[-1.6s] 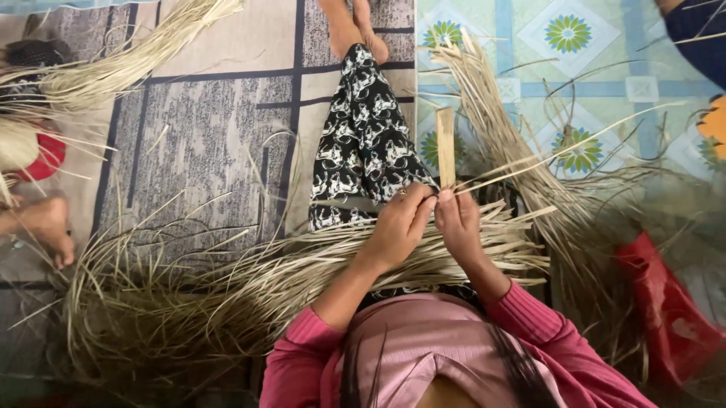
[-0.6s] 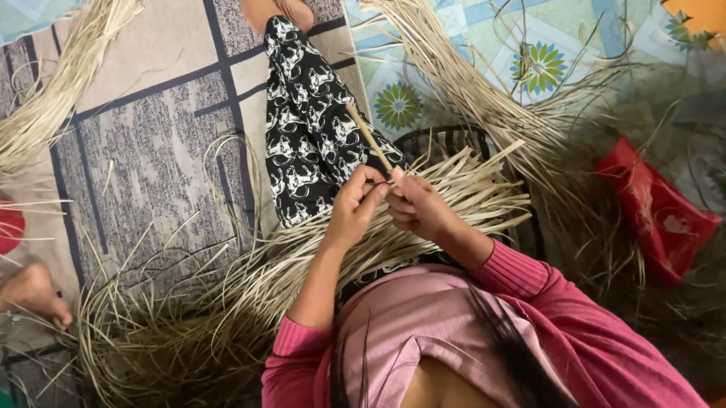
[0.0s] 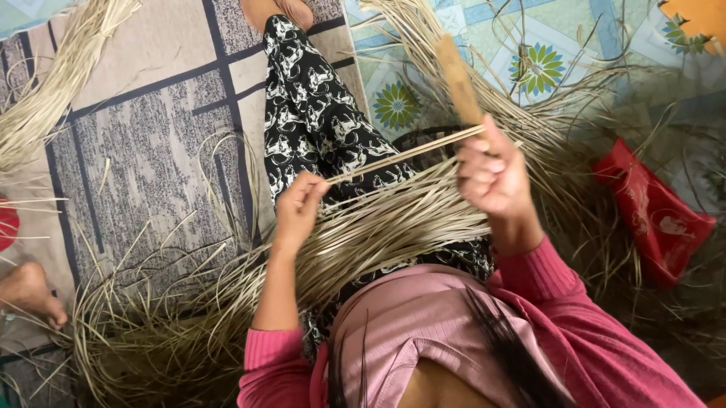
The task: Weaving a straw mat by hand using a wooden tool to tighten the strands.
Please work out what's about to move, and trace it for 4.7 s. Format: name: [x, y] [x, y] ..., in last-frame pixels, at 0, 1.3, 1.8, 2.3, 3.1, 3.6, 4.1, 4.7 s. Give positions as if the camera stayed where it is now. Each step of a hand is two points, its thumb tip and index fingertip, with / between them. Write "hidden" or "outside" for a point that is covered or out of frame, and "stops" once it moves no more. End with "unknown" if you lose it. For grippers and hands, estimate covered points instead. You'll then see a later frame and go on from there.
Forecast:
flat wooden stick tool: [459, 84] [392, 114] [391, 123] [454, 89] [415, 112] [386, 128] [401, 117] [523, 41]
long straw strand: [406, 154] [416, 134] [413, 149] [424, 141] [414, 149] [407, 154] [401, 160] [415, 109]
left hand: [325, 181]/[329, 188] [406, 151]/[407, 154] [410, 162]/[412, 161] [375, 166]/[375, 164] [353, 123]/[359, 128] [393, 171]/[396, 165] [373, 175]/[377, 173] [301, 148]/[302, 148]
right hand: [491, 115]/[488, 146] [409, 163]/[402, 149] [419, 148]/[422, 171] [478, 106]/[456, 119] [431, 147]/[433, 151] [405, 150]/[409, 178] [431, 129]/[430, 159] [542, 63]/[527, 87]

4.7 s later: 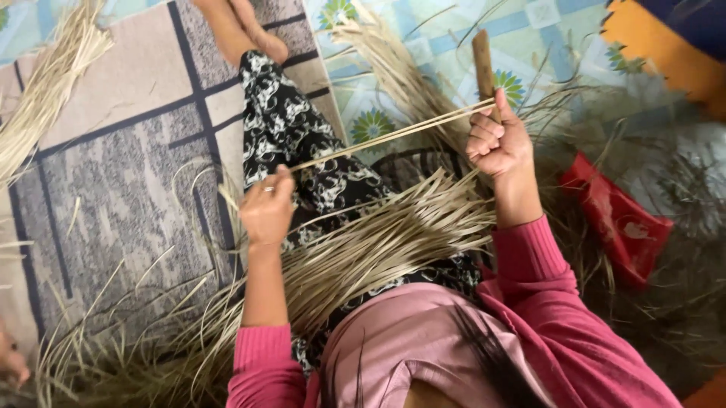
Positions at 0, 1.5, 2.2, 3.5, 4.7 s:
flat wooden stick tool: [484, 70] [375, 145] [541, 95] [354, 143] [370, 151]
long straw strand: [391, 135] [383, 182] hidden [367, 184] [381, 185]
left hand: [283, 176]/[284, 176] [368, 189]/[372, 187] [204, 196]/[202, 199] [363, 188]/[364, 187] [375, 184]/[374, 181]
right hand: [504, 89]/[492, 112] [396, 156]/[394, 178] [537, 110]/[534, 120] [380, 169]/[384, 191] [385, 169]/[383, 199]

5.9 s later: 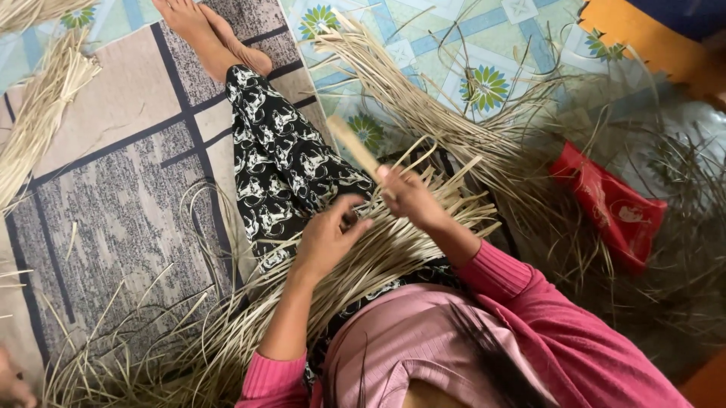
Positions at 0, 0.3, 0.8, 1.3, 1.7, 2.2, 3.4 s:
flat wooden stick tool: [355, 148] [360, 145] [342, 165] [347, 162] [337, 172] [425, 106] [340, 163]
long straw strand: [399, 162] [357, 201] [398, 173] [381, 177] [381, 174] [361, 178] [357, 209]
left hand: [366, 222]/[360, 204] [318, 225]/[321, 225] [351, 205]/[348, 209] [353, 209]/[352, 207] [353, 219]/[353, 216] [275, 222]/[276, 223] [341, 211]/[346, 210]
right hand: [381, 163]/[389, 194] [384, 161]/[388, 190] [358, 190]/[362, 211] [355, 198]/[354, 207] [354, 204]/[360, 219] [448, 130]/[449, 149] [363, 184]/[368, 214]

